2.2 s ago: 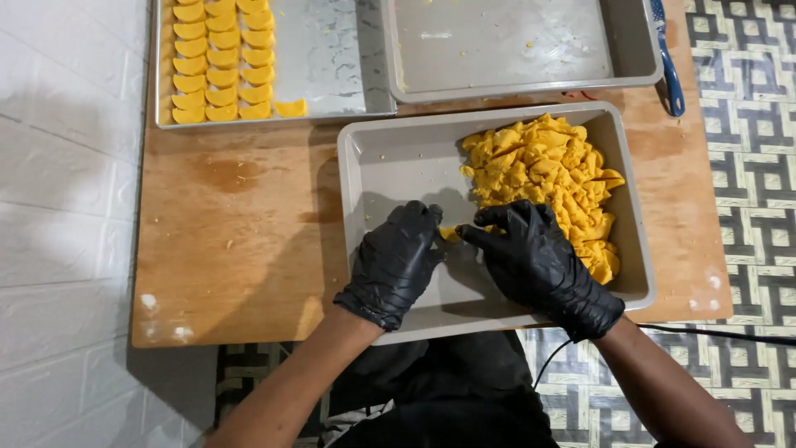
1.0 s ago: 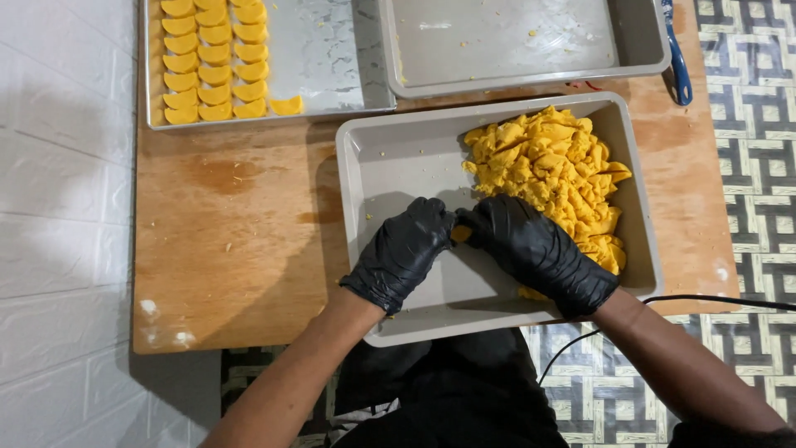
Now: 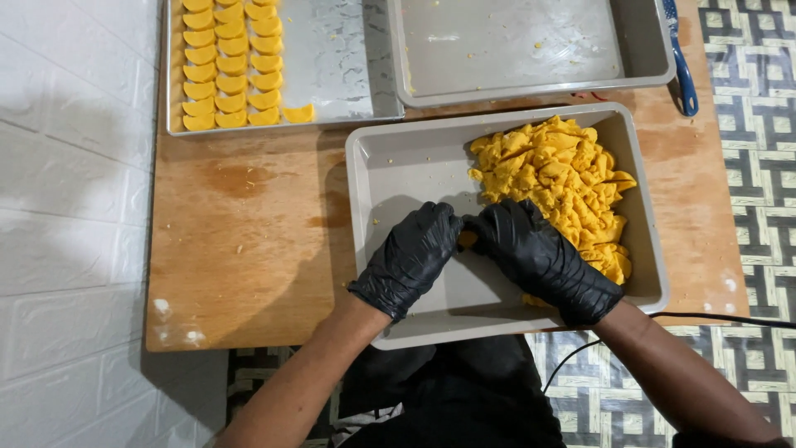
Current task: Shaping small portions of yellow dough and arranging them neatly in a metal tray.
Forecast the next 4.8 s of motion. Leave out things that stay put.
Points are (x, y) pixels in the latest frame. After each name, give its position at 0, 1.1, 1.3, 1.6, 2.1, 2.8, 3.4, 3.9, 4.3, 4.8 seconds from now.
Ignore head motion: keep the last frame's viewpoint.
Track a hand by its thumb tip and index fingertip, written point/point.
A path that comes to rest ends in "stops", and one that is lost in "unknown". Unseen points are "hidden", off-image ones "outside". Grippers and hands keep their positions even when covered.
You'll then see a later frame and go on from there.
left hand: (454, 251)/(448, 211) (453, 247)/(448, 206) (458, 254)/(452, 214) (454, 254)/(448, 213) (455, 255)/(449, 215) (462, 246)/(455, 208) (460, 246)/(454, 209) (461, 245)/(455, 208) (464, 242)/(457, 207) (466, 239)/(459, 206)
right hand: (474, 246)/(480, 228) (467, 246)/(476, 229) (466, 248)/(474, 228) (467, 245)/(468, 220) (466, 249)/(464, 219) (462, 250)/(462, 240) (467, 246)/(467, 236) (461, 243)/(469, 232) (465, 244)/(472, 237) (468, 250)/(472, 238)

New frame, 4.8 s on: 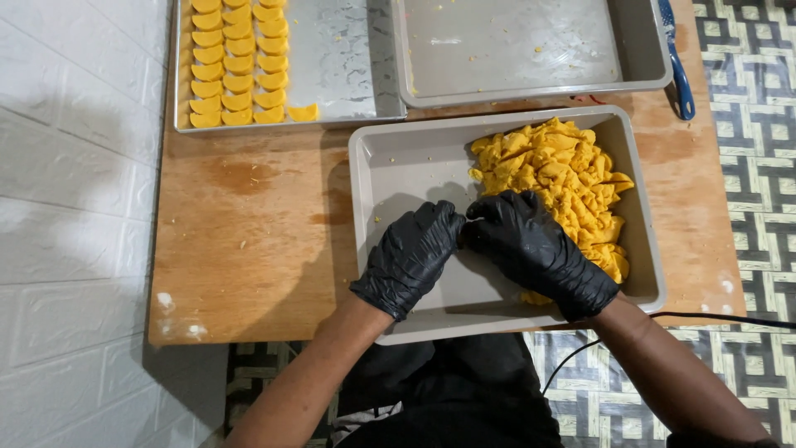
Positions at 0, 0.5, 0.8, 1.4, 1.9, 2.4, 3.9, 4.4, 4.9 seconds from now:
small metal crescent cutter: (470, 221) (460, 232) (462, 233) (461, 234) (457, 226) (420, 210) (328, 231) (315, 239) (306, 236)
yellow dough crescent: hidden hidden hidden hidden (466, 233) (460, 237) (452, 244) (302, 61) (295, 89)
left hand: (466, 238)/(460, 205) (463, 236)/(458, 206) (465, 236)/(460, 205) (467, 231)/(462, 203) (471, 240)/(465, 209) (424, 215)/(418, 194) (326, 222)/(322, 205) (313, 231)/(309, 216) (297, 232)/(303, 213)
right hand: (468, 249)/(472, 237) (467, 243)/(472, 237) (470, 239)/(470, 239) (468, 243)/(468, 236) (474, 235)/(471, 227) (461, 250)/(460, 222) (440, 264)/(438, 243) (281, 80)/(283, 52) (283, 94)/(274, 82)

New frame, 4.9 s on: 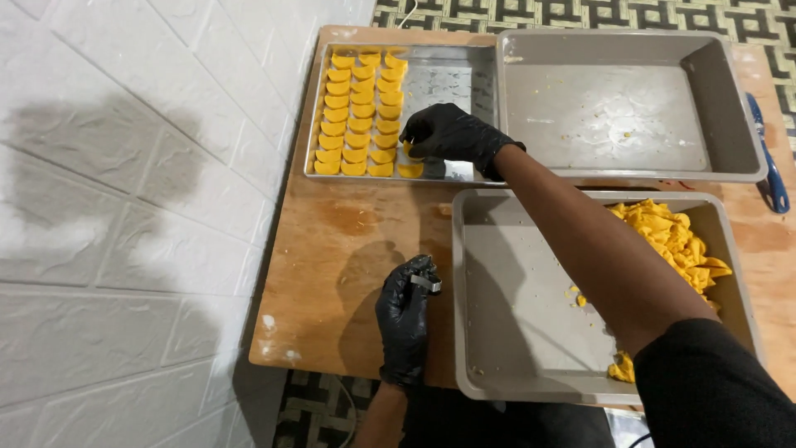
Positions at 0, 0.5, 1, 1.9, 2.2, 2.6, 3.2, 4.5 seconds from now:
small metal crescent cutter: (425, 283) (427, 284) (425, 283) (632, 334) (563, 315) (545, 318) stops
left hand: (420, 278)/(424, 261) (420, 279)/(426, 263) (422, 278)/(426, 256) (613, 331)/(616, 325) (568, 325)/(577, 311) (543, 316)/(547, 293) (538, 332)/(546, 293) (547, 322)/(538, 292)
right hand: (412, 155)/(403, 144) (408, 161)/(400, 149) (476, 177)/(464, 161) (649, 345)/(649, 341) (672, 321)/(673, 318) (651, 352)/(667, 329) (638, 324)/(640, 309) (595, 299)/(586, 280)

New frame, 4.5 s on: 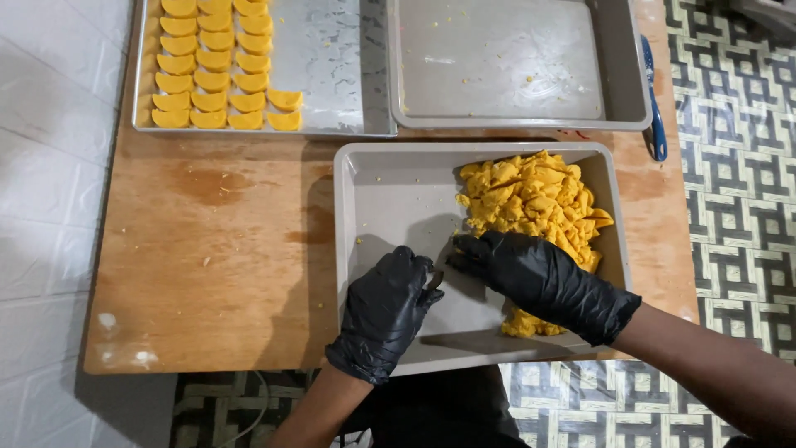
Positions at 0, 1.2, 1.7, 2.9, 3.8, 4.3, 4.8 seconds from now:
small yellow dough portion: hidden (456, 268) hidden (433, 279) (433, 279) (431, 280) (439, 279)
right hand: (474, 266)/(469, 245) (448, 273)/(449, 253) (437, 284)/(433, 274) (438, 280)/(433, 269) (443, 281)/(445, 259) (448, 295)/(446, 272) (441, 294)/(442, 269)

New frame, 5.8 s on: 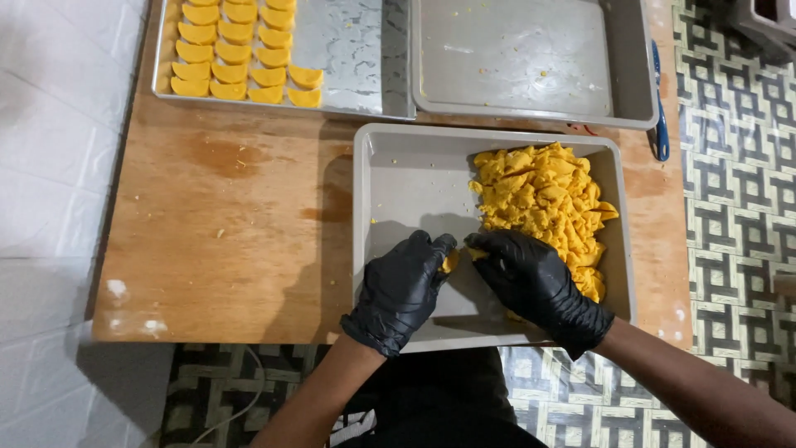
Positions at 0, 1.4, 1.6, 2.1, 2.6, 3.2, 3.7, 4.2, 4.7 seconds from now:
right hand: (474, 257)/(472, 240) (464, 283)/(458, 270) (451, 291)/(452, 267) (458, 291)/(471, 271) (455, 299)/(461, 279) (455, 279)/(456, 270) (433, 287)/(429, 277) (447, 286)/(442, 275) (468, 281)/(455, 267)

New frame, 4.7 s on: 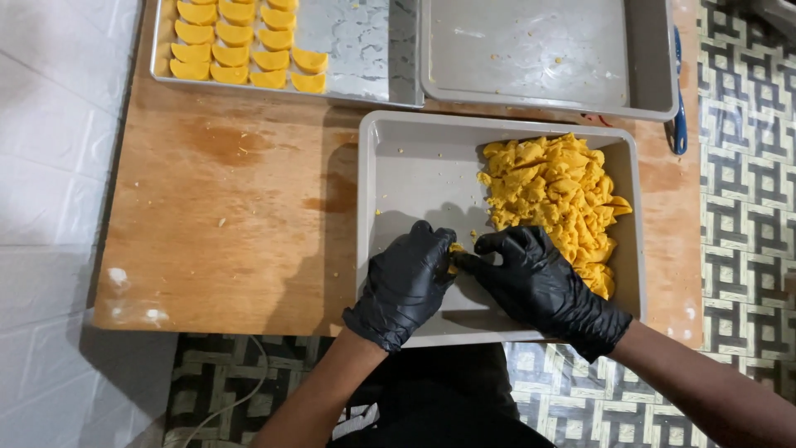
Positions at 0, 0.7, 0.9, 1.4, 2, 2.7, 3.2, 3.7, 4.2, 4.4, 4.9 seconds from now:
right hand: (475, 274)/(462, 259) (477, 287)/(470, 280) (481, 290)/(473, 282) (467, 284)/(466, 275) (464, 280)/(459, 255) (463, 265)/(463, 248) (463, 271)/(465, 255) (475, 263)/(474, 239) (475, 291)/(474, 267) (475, 285)/(475, 259) (469, 264)/(469, 235)

